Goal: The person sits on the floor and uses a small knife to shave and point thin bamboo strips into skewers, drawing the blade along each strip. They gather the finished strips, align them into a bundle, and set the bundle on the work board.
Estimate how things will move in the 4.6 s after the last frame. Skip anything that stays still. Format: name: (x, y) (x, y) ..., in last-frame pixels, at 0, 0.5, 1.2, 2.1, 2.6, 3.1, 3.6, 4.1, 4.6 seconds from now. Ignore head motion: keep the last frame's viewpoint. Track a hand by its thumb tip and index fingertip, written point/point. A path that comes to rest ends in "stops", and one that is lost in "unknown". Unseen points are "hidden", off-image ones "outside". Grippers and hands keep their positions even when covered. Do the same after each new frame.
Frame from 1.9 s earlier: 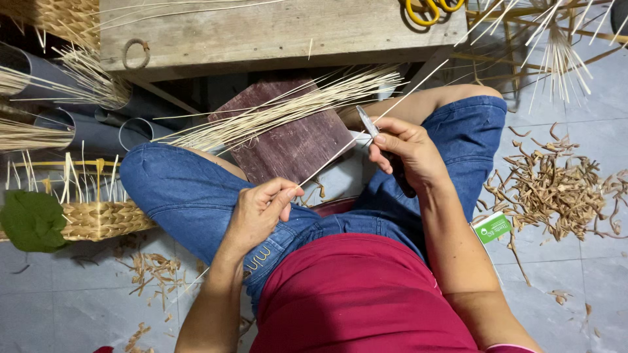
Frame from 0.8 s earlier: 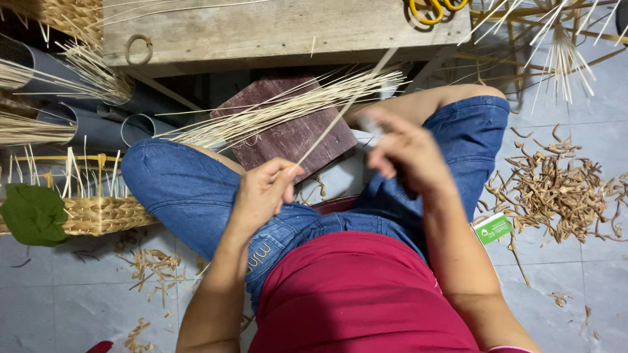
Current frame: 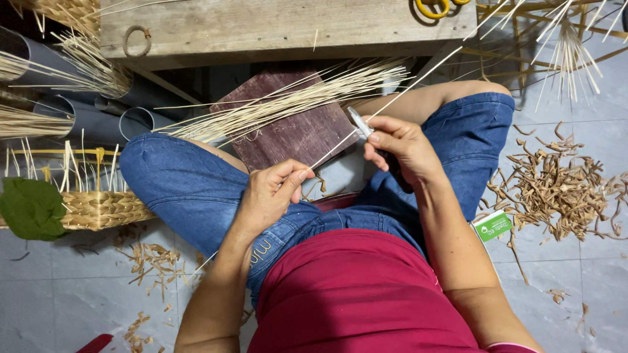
small knife with dark handle: (378, 147) (398, 139) (417, 141) (404, 134) (424, 133) (384, 145) (444, 116) (405, 136) (378, 146)
thin bamboo strip: (334, 150) (314, 169) (290, 165) (299, 170) (293, 167) (310, 165) (298, 166) (352, 129) (349, 133)
left hand: (305, 171)/(312, 174) (301, 176)/(307, 180) (274, 179)/(282, 180) (285, 180)/(292, 179) (282, 178)/(289, 177) (302, 171)/(311, 167) (287, 175)/(294, 173) (305, 164)/(315, 156) (311, 166)/(319, 162)
right hand: (371, 136)/(359, 123) (392, 126)/(382, 111) (418, 127)/(408, 99) (402, 117)/(396, 96) (427, 117)/(423, 88) (380, 134)/(367, 115) (448, 95)/(441, 76) (402, 117)/(393, 96) (374, 132)/(362, 121)

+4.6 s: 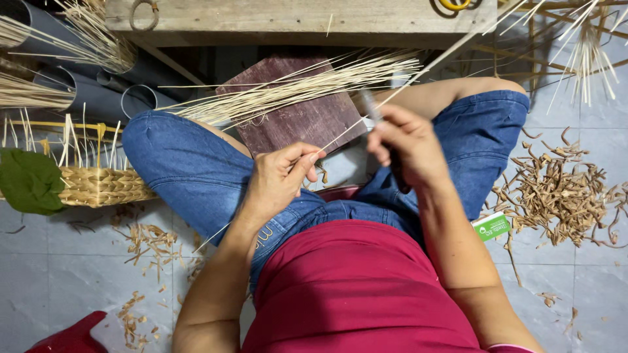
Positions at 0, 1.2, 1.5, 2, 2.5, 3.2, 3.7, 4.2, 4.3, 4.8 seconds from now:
small knife with dark handle: (384, 139) (398, 134) (356, 155) (391, 144) (361, 151) (392, 136) (384, 140) (383, 140) (407, 128) (359, 153)
thin bamboo strip: (355, 125) (361, 126) (360, 122) (360, 122) (358, 120) (363, 122) (363, 120) (363, 120) (368, 119) (359, 121)
right hand: (381, 125)/(369, 113) (392, 121)/(380, 107) (356, 149)/(344, 135) (389, 132)/(380, 111) (357, 145)/(344, 130) (386, 123)/(374, 107) (382, 128)/(371, 113) (379, 126)/(369, 112) (401, 110)/(392, 97) (355, 147)/(342, 133)

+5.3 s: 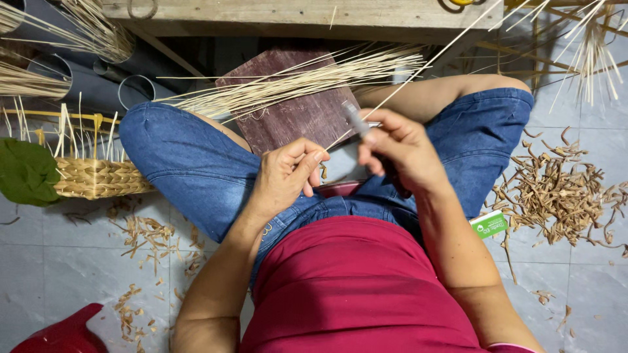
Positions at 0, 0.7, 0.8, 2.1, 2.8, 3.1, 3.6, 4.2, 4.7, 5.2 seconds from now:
small knife with dark handle: (373, 145) (388, 135) (390, 135) (422, 121) (452, 109) (408, 144) (346, 167) (359, 153) (348, 208) (372, 151)
thin bamboo strip: (369, 116) (368, 117) (369, 118) (381, 119) (331, 119) (286, 43) (297, 47) (324, 64) (278, 44) (270, 57)
left hand: (320, 153)/(326, 159) (307, 163)/(316, 171) (307, 165)/(315, 172) (323, 166)/(321, 172) (314, 143)/(319, 147) (284, 28)/(292, 28) (294, 15)/(296, 24) (322, 41)/(327, 40) (274, 17)/(279, 16) (248, 68)/(245, 65)
right hand: (368, 138)/(355, 121) (384, 123)/(371, 110) (387, 122)/(374, 109) (418, 102)/(407, 90) (455, 87)/(450, 62) (403, 134)/(389, 113) (347, 171)/(328, 134) (357, 156)/(341, 132) (362, 202)/(337, 197) (371, 151)/(356, 147)

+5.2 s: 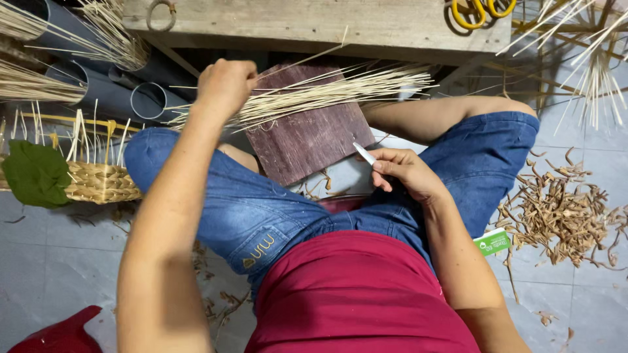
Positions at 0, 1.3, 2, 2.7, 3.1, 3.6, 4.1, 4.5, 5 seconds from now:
small knife with dark handle: (376, 165) (384, 185) (381, 181) (374, 153) (394, 138) (474, 126) (354, 167) (414, 138) (374, 164)
thin bamboo strip: hidden (278, 3) outside (303, 118) (337, 140) (291, 149) (324, 154) (352, 138) (347, 141)
left hand: (257, 79)/(255, 76) (278, 2)/outside outside (322, 109)/(319, 108) (284, 171)/(288, 169) (250, 174)/(256, 173) (317, 164)/(319, 156) (305, 169)/(303, 164) (310, 166)/(312, 162)
right hand: (375, 165)/(361, 160) (380, 182)/(372, 172) (377, 180)/(370, 179) (369, 139)/(364, 109) (393, 123)/(385, 106) (481, 104)/(479, 82) (346, 158)/(332, 140) (413, 118)/(406, 102) (372, 156)/(359, 131)

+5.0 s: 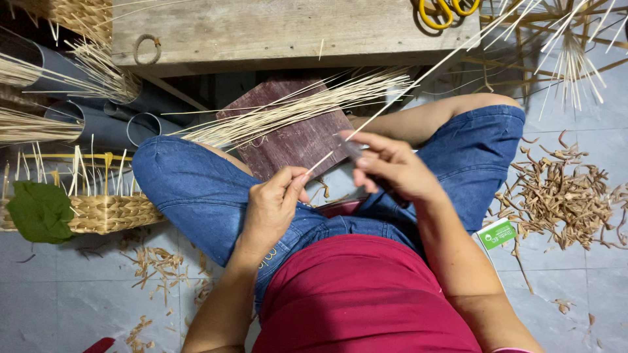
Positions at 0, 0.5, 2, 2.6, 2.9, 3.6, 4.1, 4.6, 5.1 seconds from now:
small knife with dark handle: (368, 167) (358, 166) (440, 126) (394, 146) (374, 156) (388, 143) (397, 135) (396, 136) (384, 137)
thin bamboo strip: (339, 147) (325, 157) (325, 131) (365, 125) (352, 135) (360, 128) (360, 129) (360, 131) (355, 127)
left hand: (305, 176)/(306, 171) (310, 172)/(312, 167) (290, 189)/(304, 187) (308, 178)/(319, 176) (315, 175)/(325, 177) (315, 173)/(325, 171) (319, 175)/(327, 175) (316, 173)/(328, 168) (320, 171)/(330, 169)
right hand: (365, 159)/(349, 137) (350, 155)/(337, 143) (440, 108)/(435, 86) (386, 129)/(377, 110) (367, 142)/(356, 128) (380, 132)/(369, 114) (390, 117)/(380, 102) (387, 124)/(377, 109) (376, 123)/(365, 110)

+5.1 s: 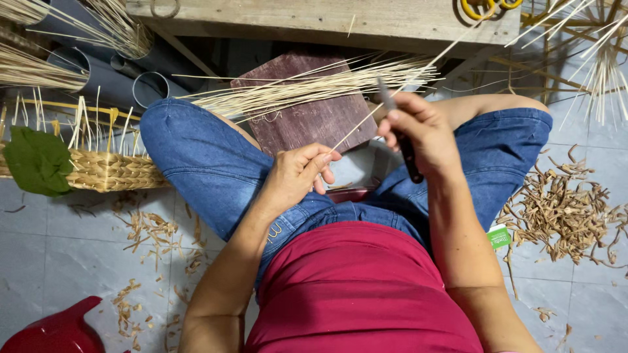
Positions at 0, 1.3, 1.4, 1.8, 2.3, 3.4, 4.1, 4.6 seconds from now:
small knife with dark handle: (398, 128) (386, 144) (388, 141) (431, 121) (382, 145) (390, 140) (433, 116) (388, 110)
thin bamboo strip: (371, 115) (365, 109) (367, 107) (370, 112) (366, 108) (374, 120) (356, 87) hidden
left hand: (328, 155)/(339, 155) (326, 157)/(336, 155) (328, 157)/(338, 155) (326, 158)/(335, 159) (328, 157)/(338, 157) (323, 159)/(330, 152) (191, 90)/(190, 89) (187, 43)/(173, 15)
right hand: (392, 113)/(382, 99) (380, 131)/(392, 86) (381, 128)/(391, 88) (429, 102)/(440, 70) (375, 132)/(388, 91) (383, 125)/(378, 101) (436, 95)/(432, 78) (388, 85)/(385, 74)

